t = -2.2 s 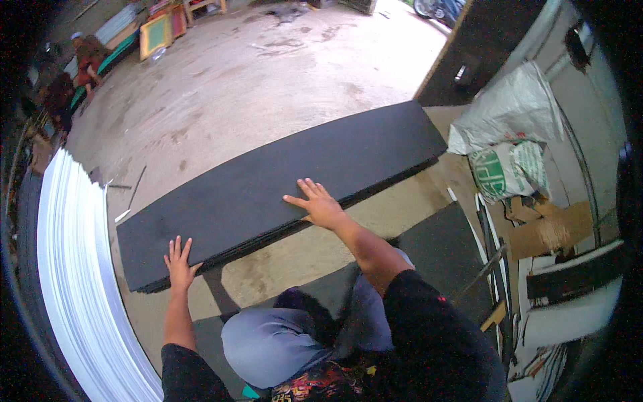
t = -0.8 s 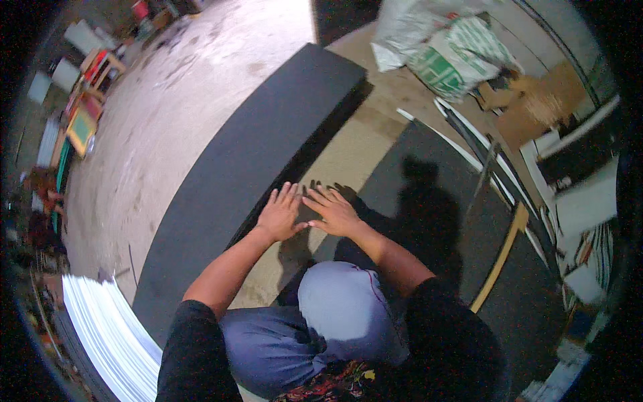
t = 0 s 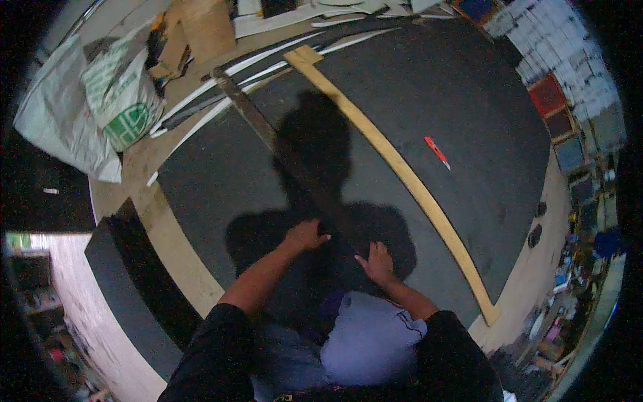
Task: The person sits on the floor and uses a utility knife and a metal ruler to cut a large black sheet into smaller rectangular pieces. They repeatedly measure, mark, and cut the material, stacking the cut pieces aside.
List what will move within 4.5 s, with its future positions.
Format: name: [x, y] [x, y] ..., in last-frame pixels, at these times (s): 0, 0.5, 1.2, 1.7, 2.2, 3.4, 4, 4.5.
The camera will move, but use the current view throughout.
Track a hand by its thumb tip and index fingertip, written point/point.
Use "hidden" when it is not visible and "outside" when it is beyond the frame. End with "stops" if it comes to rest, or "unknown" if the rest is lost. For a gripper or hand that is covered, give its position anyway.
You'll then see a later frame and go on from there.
long metal ruler: [327, 206] [402, 194] [448, 142] [455, 134] [447, 181] stops
long wooden plank: [414, 183] [414, 183] [414, 183] [414, 183] [429, 204] [498, 321] stops
large black sheet: [462, 131] [462, 131] [462, 131] [462, 131] [462, 131] [450, 132] [462, 159] [471, 170]
left hand: [328, 238]/[319, 221] [379, 181]/[377, 183] [407, 166]/[405, 146] [410, 172]/[407, 146] [394, 163]/[407, 143] [373, 186]/[390, 176] [360, 192]/[380, 180] unknown
right hand: [357, 259]/[373, 238] [408, 246]/[423, 223] [462, 179]/[466, 161] [464, 172]/[472, 161] [442, 227]/[456, 214] [436, 277]/[448, 255] [429, 286]/[440, 266] [424, 276]/[435, 257]

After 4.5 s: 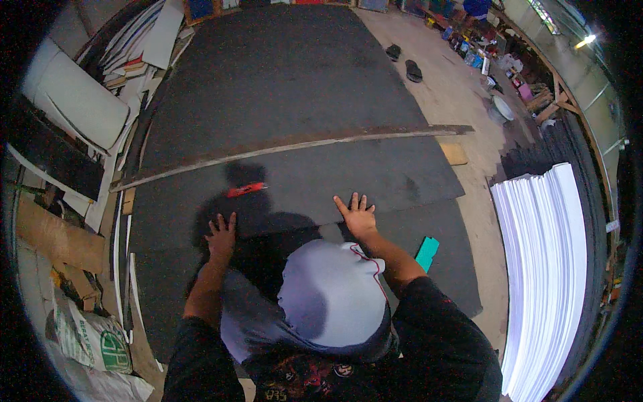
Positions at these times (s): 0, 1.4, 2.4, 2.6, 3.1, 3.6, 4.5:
long metal ruler: [291, 142] [264, 131] [293, 108] stops
large black sheet: [291, 116] [254, 112] [295, 96] [300, 88] [302, 90] [302, 89] [284, 94]
right hand: [349, 215]/[337, 196] [301, 126]/[293, 111] [337, 223]/[341, 199] [356, 230]/[350, 206] [360, 223]/[350, 199] [355, 224]/[349, 200] [377, 244]/[392, 228]

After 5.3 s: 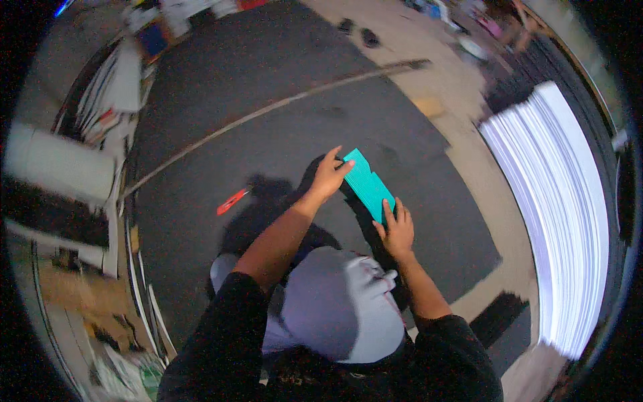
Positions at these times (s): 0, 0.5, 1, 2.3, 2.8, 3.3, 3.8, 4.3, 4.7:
teal rectangular template: [369, 186] [208, 185] [161, 241] [151, 259] [154, 260] [159, 259] [149, 258] stops
left hand: [352, 165]/[341, 151] [186, 208]/[189, 204] [168, 268]/[166, 274] [162, 287]/[165, 294] [168, 291]/[168, 297] [164, 294]/[164, 296] [224, 262]/[209, 242] [227, 259]/[223, 236] [228, 261]/[225, 239]
right hand: [376, 223]/[386, 201] [245, 170]/[240, 136] [173, 221]/[163, 202] [156, 245]/[146, 230] [157, 246]/[147, 231] [172, 244]/[161, 228] [276, 248]/[261, 228] [331, 205]/[315, 189] [330, 207]/[315, 191]

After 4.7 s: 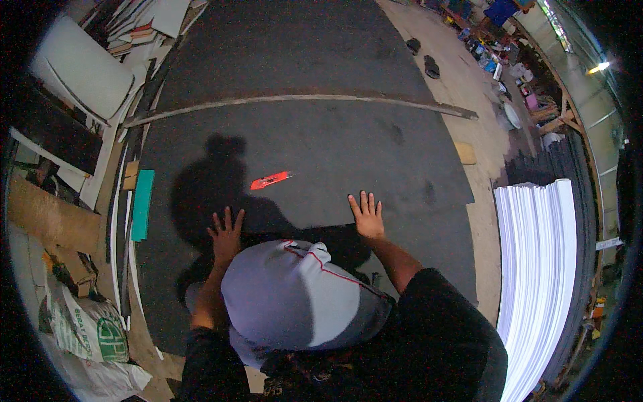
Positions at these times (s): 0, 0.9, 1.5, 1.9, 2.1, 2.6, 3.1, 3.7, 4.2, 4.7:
red utility knife: [270, 181] [282, 178] [162, 169] [154, 176] [153, 177] [151, 180] [150, 181] [150, 180] [148, 172] [147, 174]
left hand: [237, 234]/[241, 211] [208, 228]/[195, 222] [149, 248]/[147, 253] [152, 248]/[150, 252] [149, 247]/[147, 251] [152, 249]/[151, 252] [155, 257]/[154, 262] [148, 190]/[146, 198] stops
right hand: [359, 215]/[352, 195] [274, 184]/[280, 173] [166, 179]/[167, 165] [159, 186]/[157, 173] [157, 185]/[157, 171] [153, 188]/[153, 172] [151, 189]/[151, 178] [155, 187]/[156, 177] [161, 174]/[149, 168] [158, 177]/[148, 172]

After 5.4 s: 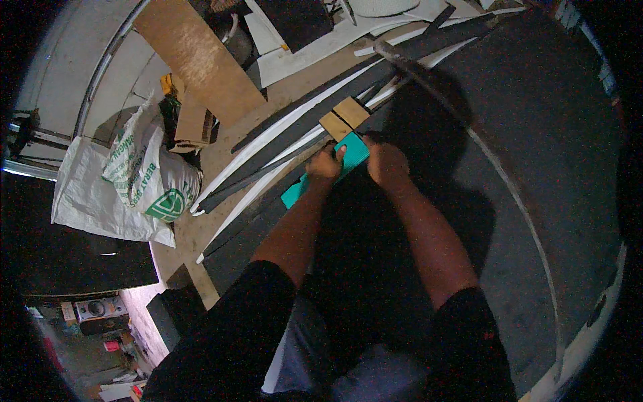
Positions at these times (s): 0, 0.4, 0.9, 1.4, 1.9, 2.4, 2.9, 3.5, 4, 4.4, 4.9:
teal rectangular template: [328, 170] [328, 208] [327, 209] [327, 208] [325, 210] [332, 231] [331, 230] outside hidden hidden hidden
red utility knife: [363, 139] [375, 139] [360, 136] [358, 136] [356, 137] [407, 207] [402, 207] outside hidden hidden hidden
left hand: [344, 147]/[333, 142] [340, 189]/[326, 174] [339, 192]/[326, 176] [340, 192]/[326, 176] [339, 191]/[324, 175] [370, 238]/[341, 201] [368, 238]/[343, 206] outside unknown
right hand: [375, 156]/[370, 139] [387, 170]/[379, 143] [372, 156]/[363, 137] [372, 160]/[361, 136] [363, 152]/[360, 138] [417, 226]/[422, 205] [412, 223]/[419, 210] outside unknown

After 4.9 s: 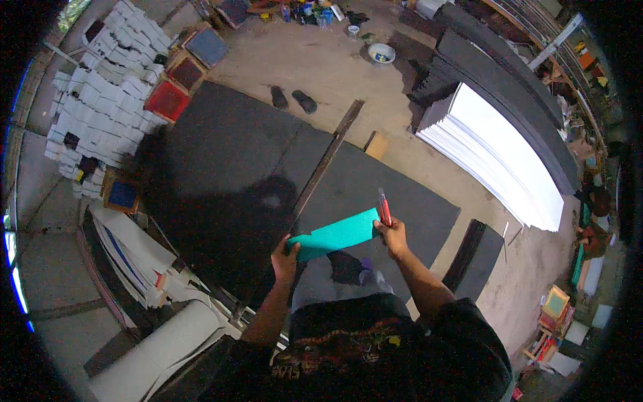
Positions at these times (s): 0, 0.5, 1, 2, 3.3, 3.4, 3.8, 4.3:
teal rectangular template: [335, 235] [335, 209] [364, 187] [382, 182] stops
red utility knife: [385, 209] [394, 204] [416, 199] [407, 194] [408, 195] [407, 194] [366, 173] [368, 170]
left hand: [298, 243]/[287, 234] [294, 202]/[293, 192] [330, 171]/[332, 163] [368, 169]/[369, 168] [373, 173]/[379, 172] stops
right hand: [374, 222]/[379, 224] [380, 211]/[382, 214] [404, 203]/[404, 207] [401, 192]/[402, 198] [402, 193]/[407, 197] [401, 194]/[406, 197] [357, 183]/[366, 176] [359, 178]/[368, 171]

